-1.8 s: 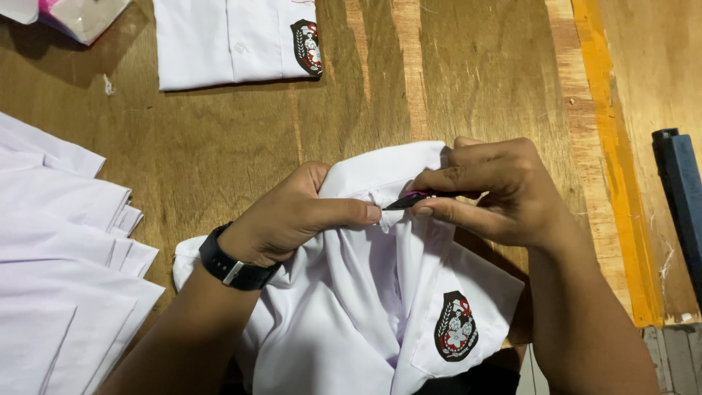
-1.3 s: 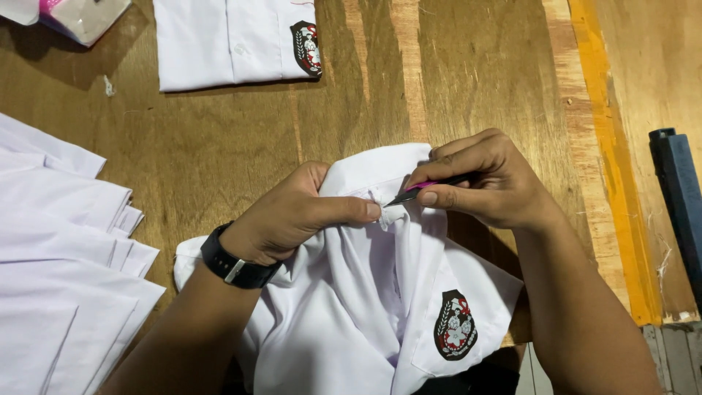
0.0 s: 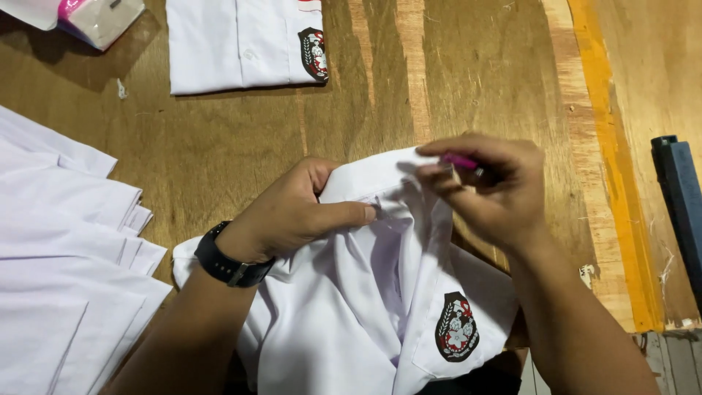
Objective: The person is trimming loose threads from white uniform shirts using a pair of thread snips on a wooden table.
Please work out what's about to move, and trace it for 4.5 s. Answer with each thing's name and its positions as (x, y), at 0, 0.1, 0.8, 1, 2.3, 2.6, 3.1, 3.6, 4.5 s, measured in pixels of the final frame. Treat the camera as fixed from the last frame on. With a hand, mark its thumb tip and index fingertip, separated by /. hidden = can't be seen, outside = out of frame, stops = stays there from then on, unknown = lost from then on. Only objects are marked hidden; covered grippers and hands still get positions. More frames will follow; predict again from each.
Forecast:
pink and black thread snips: (466, 165) (434, 205) (439, 178) (451, 172) (424, 192) (428, 190) (538, 98) (426, 202) (434, 205)
left hand: (376, 214)/(366, 220) (375, 215)/(367, 220) (384, 212)/(381, 217) (384, 215)/(372, 225) (379, 214)/(379, 224) (380, 214)/(378, 224) (377, 211)/(373, 219) (380, 210)/(374, 215) (370, 211)/(368, 212)
right hand: (424, 173)/(423, 157) (395, 205)/(394, 178) (424, 189)/(422, 176) (442, 195)/(429, 156) (422, 203)/(418, 174) (427, 202)/(423, 171) (495, 97)/(502, 94) (410, 190)/(400, 186) (391, 214)/(394, 199)

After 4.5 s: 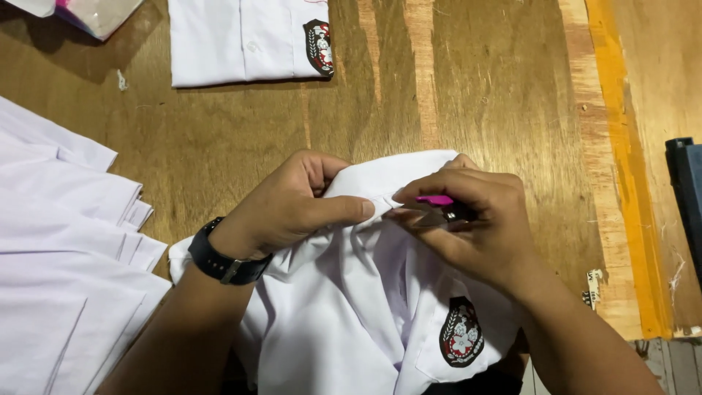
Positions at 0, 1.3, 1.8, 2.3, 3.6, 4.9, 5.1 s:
pink and black thread snips: (442, 206) (450, 184) (452, 168) (449, 167) (457, 192) (453, 188) (453, 176)
left hand: (376, 211)/(373, 212) (385, 206)/(382, 198) (391, 196)/(368, 122) (396, 186)/(411, 191) (389, 183)/(394, 182) (390, 182)/(397, 181) (383, 175)/(391, 179)
right hand: (397, 215)/(400, 199) (405, 228)/(402, 211) (423, 201)/(413, 191) (422, 198)/(411, 193) (455, 211)/(445, 184) (443, 201)/(432, 183) (445, 190)/(439, 164)

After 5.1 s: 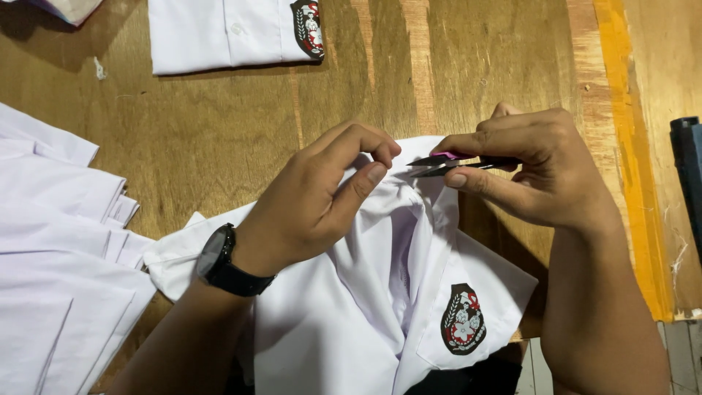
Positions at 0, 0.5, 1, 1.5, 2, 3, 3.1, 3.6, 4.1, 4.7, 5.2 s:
unfolded white uniform shirt: (362, 282) (360, 281) (358, 282) (359, 282) (360, 282) (352, 293) (349, 294) (356, 279) (360, 273) (363, 279) (362, 279)
pink and black thread snips: (452, 163) (420, 176) (417, 175) (416, 175) (445, 149) (407, 157) (419, 158) (443, 186) (422, 195) (423, 204) (416, 208)
left hand: (377, 165)/(387, 168) (376, 160)/(387, 165) (378, 158)/(386, 166) (378, 158)/(386, 166) (377, 155)/(385, 159) (364, 189)/(361, 193) (372, 196)/(364, 204) (339, 209)/(362, 189) (332, 201)/(376, 152) (382, 201)/(384, 175) (392, 206)/(395, 173)
right hand: (444, 179)/(437, 152) (411, 195)/(404, 165) (408, 191)/(403, 165) (405, 190)/(400, 166) (435, 166)/(426, 145) (388, 202)/(375, 158) (395, 193)/(388, 181) (405, 213)/(402, 182) (392, 205)/(384, 197) (380, 193)/(381, 171) (381, 189)/(379, 178)

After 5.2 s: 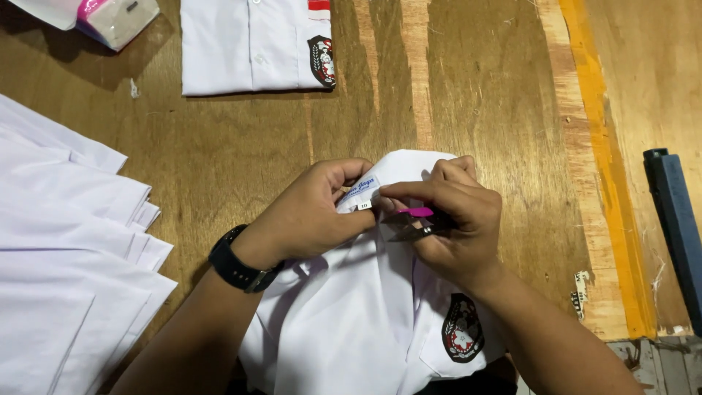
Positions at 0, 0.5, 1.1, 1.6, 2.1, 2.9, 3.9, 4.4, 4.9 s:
unfolded white uniform shirt: (367, 284) (371, 282) (371, 283) (373, 283) (372, 283) (371, 283) (374, 281) (383, 279) (377, 295)
pink and black thread snips: (418, 219) (429, 185) (471, 157) (436, 189) (429, 191) (429, 192) (486, 119) (488, 212) (449, 170)
left hand: (396, 217)/(399, 189) (396, 211)/(399, 166) (389, 207)/(401, 170) (392, 212)/(404, 172) (395, 213)/(406, 172) (391, 217)/(407, 175) (384, 188)/(388, 183) (367, 154)/(335, 171) (383, 189)/(395, 176)
right hand: (387, 202)/(386, 192) (393, 187)/(398, 180) (479, 175)/(455, 148) (433, 204)/(429, 170) (425, 206)/(420, 172) (423, 207)/(419, 172) (450, 146)/(475, 147) (433, 245)/(449, 228) (416, 191)/(413, 184)

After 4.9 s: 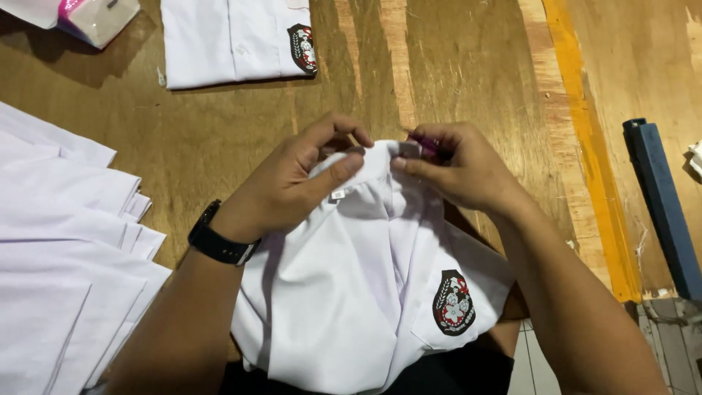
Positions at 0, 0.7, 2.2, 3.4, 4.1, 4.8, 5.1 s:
unfolded white uniform shirt: (364, 269) (398, 236) (403, 245) (387, 237) (393, 228) stops
pink and black thread snips: (430, 146) (400, 131) (457, 138) (441, 115) (427, 160) stops
left hand: (361, 161)/(372, 149) (327, 123)/(331, 135) (366, 186)/(379, 183) (370, 163)/(374, 132) (381, 169)/(387, 160) stops
right hand: (399, 168)/(396, 162) (366, 157)/(401, 55) (398, 187)/(419, 169) (449, 129)/(430, 105) (417, 175)/(412, 145) stops

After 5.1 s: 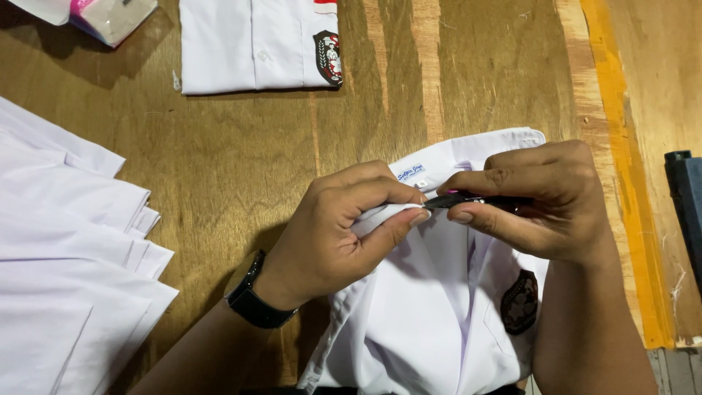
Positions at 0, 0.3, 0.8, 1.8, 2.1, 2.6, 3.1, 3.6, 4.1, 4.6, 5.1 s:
unfolded white uniform shirt: (432, 283) (432, 284) (433, 283) (431, 282) (431, 282) (434, 278) (431, 263) stops
pink and black thread snips: (465, 200) (466, 199) (463, 199) (462, 190) (514, 124) (478, 150) (581, 82) (513, 124) (497, 126) (399, 290) (447, 210)
left hand: (422, 215)/(425, 206) (424, 217)/(424, 207) (423, 217)/(423, 208) (422, 218)/(431, 211) (412, 197)/(417, 192) (389, 223)/(380, 130) (412, 197)/(402, 211) (420, 217)/(411, 229) (403, 188)/(407, 204) (381, 172)/(387, 187) (386, 183)/(395, 198)
right hand: (450, 217)/(446, 182) (451, 216)/(446, 184) (450, 216)/(443, 187) (449, 201)/(439, 180) (510, 127)/(495, 124) (421, 165)/(427, 144) (525, 85)/(540, 89) (463, 154)/(469, 150) (446, 149)/(455, 138) (364, 327)/(349, 274) (425, 186)/(411, 194)

